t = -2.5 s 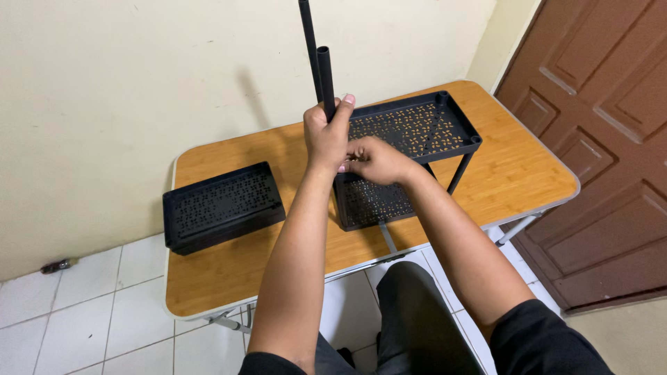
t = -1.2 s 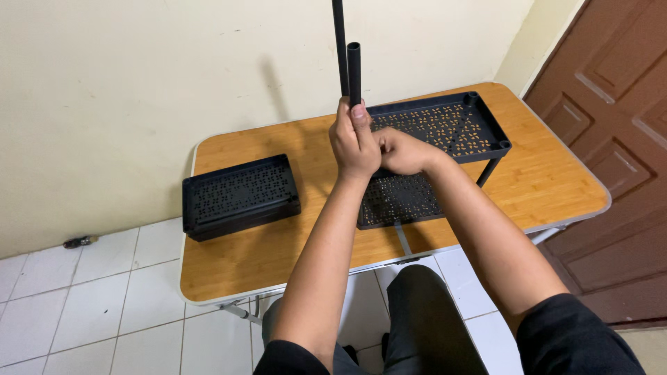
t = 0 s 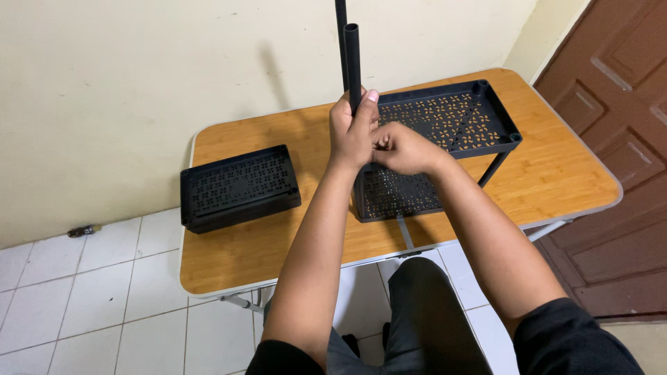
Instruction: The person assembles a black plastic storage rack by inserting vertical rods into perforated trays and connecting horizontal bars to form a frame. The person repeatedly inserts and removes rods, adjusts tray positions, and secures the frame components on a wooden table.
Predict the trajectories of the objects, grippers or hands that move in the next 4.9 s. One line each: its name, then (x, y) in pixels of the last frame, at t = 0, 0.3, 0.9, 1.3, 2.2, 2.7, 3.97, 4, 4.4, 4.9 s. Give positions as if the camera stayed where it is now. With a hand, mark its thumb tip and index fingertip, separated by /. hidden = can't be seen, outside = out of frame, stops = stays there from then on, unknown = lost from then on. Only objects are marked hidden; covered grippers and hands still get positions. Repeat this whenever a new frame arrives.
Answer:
left hand: (372, 92)/(368, 110) (365, 94)/(362, 93) (369, 102)/(365, 81) (379, 129)/(358, 114) (369, 129)/(363, 106) (370, 130)/(351, 125) (370, 128)/(353, 117) stops
right hand: (372, 157)/(368, 160) (374, 155)/(370, 157) (360, 162)/(354, 150) (364, 156)/(362, 149) (361, 158)/(359, 150) (357, 159)/(361, 154) (363, 153)/(359, 148) (363, 152)/(359, 147) (362, 152)/(356, 148) (361, 146)/(355, 138)

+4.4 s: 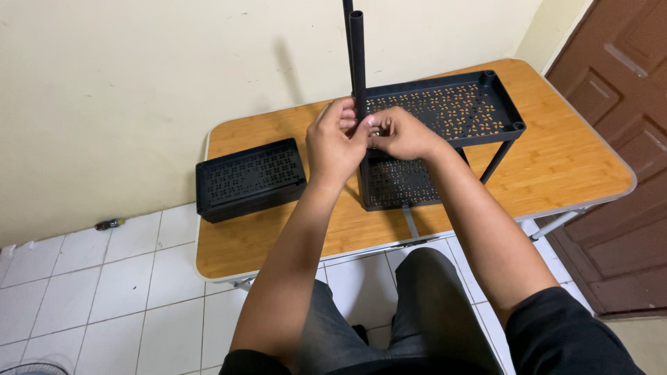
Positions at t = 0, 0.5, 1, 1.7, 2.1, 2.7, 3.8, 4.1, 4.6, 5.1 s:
left hand: (371, 118)/(356, 103) (368, 116)/(359, 103) (380, 117)/(358, 111) (379, 107)/(361, 93) (370, 105)/(366, 94) (373, 104)/(355, 88) (368, 99)/(352, 73) (357, 100)/(353, 71) (356, 102)/(343, 75) (368, 97)/(353, 75)

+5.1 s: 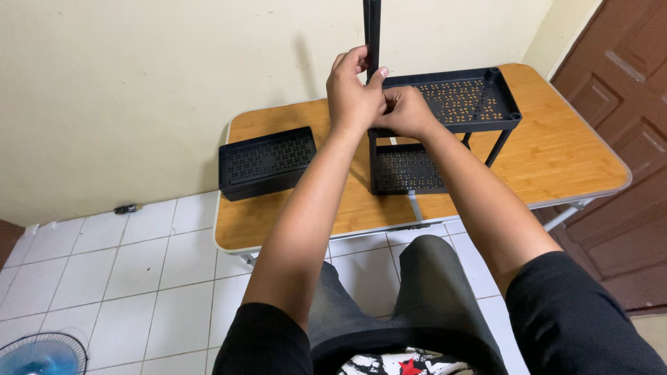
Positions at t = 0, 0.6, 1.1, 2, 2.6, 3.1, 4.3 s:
black plastic rod: (375, 50) (346, 57) (345, 80) (256, 116) (223, 146) (237, 155) (240, 152)
left hand: (382, 71)/(370, 50) (350, 55)/(333, 39) (295, 64)/(272, 59) (195, 116)/(191, 121) (178, 153)/(173, 147) (213, 166)/(206, 157) (221, 173)/(221, 163)
right hand: (370, 121)/(379, 116) (378, 111)/(374, 105) (401, 81)/(395, 76) (330, 93)/(339, 92) (287, 132)/(285, 123) (292, 153)/(291, 146) (288, 152)/(284, 152)

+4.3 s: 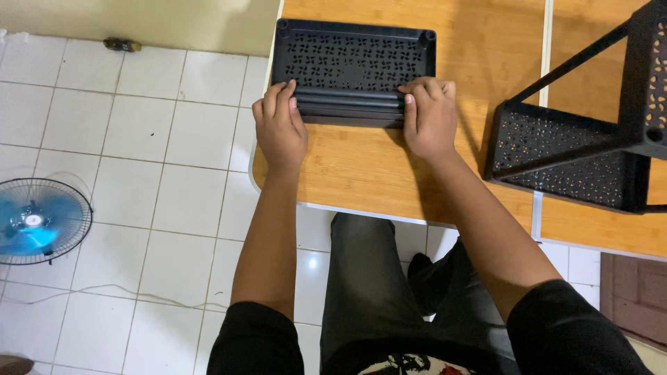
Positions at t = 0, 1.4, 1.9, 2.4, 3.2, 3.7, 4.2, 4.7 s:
black plastic rod: (349, 96) (402, 162) stops
black two-tier plastic rack: (610, 130) (610, 130) (630, 107) (612, 78) (598, 80) (571, 84) (568, 78) (579, 73)
left hand: (293, 100)/(294, 82) (314, 96)/(309, 68) (496, 78)/(501, 50) outside outside/(659, 92) outside outside outside
right hand: (411, 96)/(402, 90) (486, 95)/(508, 73) (578, 124)/(618, 62) (576, 174)/(575, 111) (651, 144)/(641, 121) (660, 134)/(649, 112) outside (611, 114)/(591, 113)

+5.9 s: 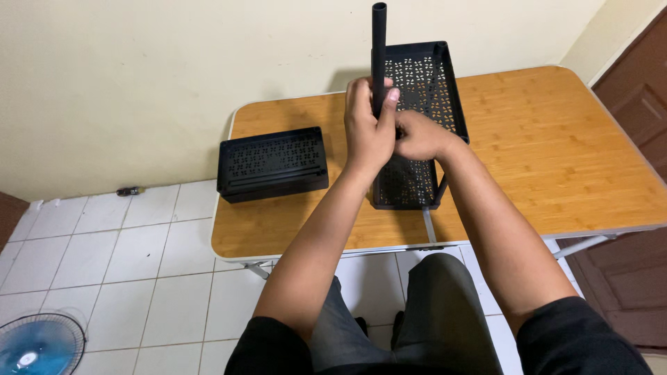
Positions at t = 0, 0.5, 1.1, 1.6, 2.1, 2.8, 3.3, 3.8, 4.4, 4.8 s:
left hand: (396, 87)/(386, 88) (407, 78)/(385, 103) (402, 73)/(386, 102) (398, 71)/(383, 97) (383, 75)/(390, 79) (406, 73)/(384, 99) (400, 74)/(385, 102) (385, 69)/(384, 90) (376, 85)/(388, 93) (406, 75)/(383, 109)
right hand: (388, 146)/(377, 133) (383, 145)/(378, 144) (384, 139)/(375, 131) (379, 137)/(375, 129) (395, 137)/(392, 139) (386, 135)/(383, 134) (378, 143)/(374, 140) (378, 140)/(377, 142) (386, 143)/(386, 146) (384, 142)/(386, 142)

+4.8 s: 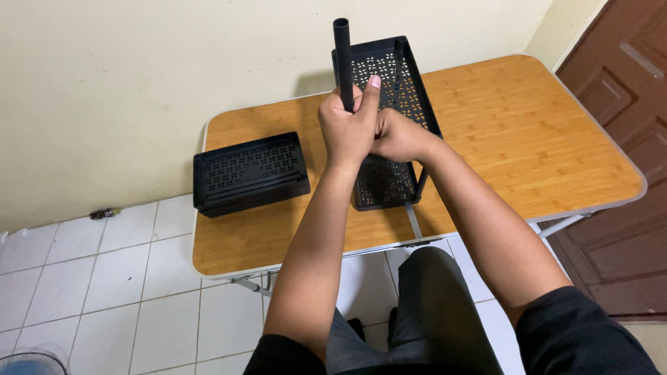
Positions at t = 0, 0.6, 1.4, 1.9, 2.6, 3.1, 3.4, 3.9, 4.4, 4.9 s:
black plastic rod: (346, 81) (341, 78) (326, 80) (342, 76) (342, 73) (346, 75) (344, 69) (342, 71) (343, 71) (344, 76)
left hand: (376, 81)/(357, 116) (373, 95)/(349, 115) (352, 76)/(346, 106) (367, 75)/(361, 107) (344, 83)/(356, 90) (367, 70)/(364, 105) (355, 63)/(355, 100) (338, 78)/(361, 83) (346, 80)/(360, 78) (371, 75)/(356, 101)
right hand: (363, 147)/(364, 147) (355, 154)/(353, 145) (358, 149)/(353, 138) (363, 147)/(359, 140) (364, 142)/(362, 141) (359, 146)/(361, 140) (356, 143)/(353, 137) (365, 144)/(364, 148) stops

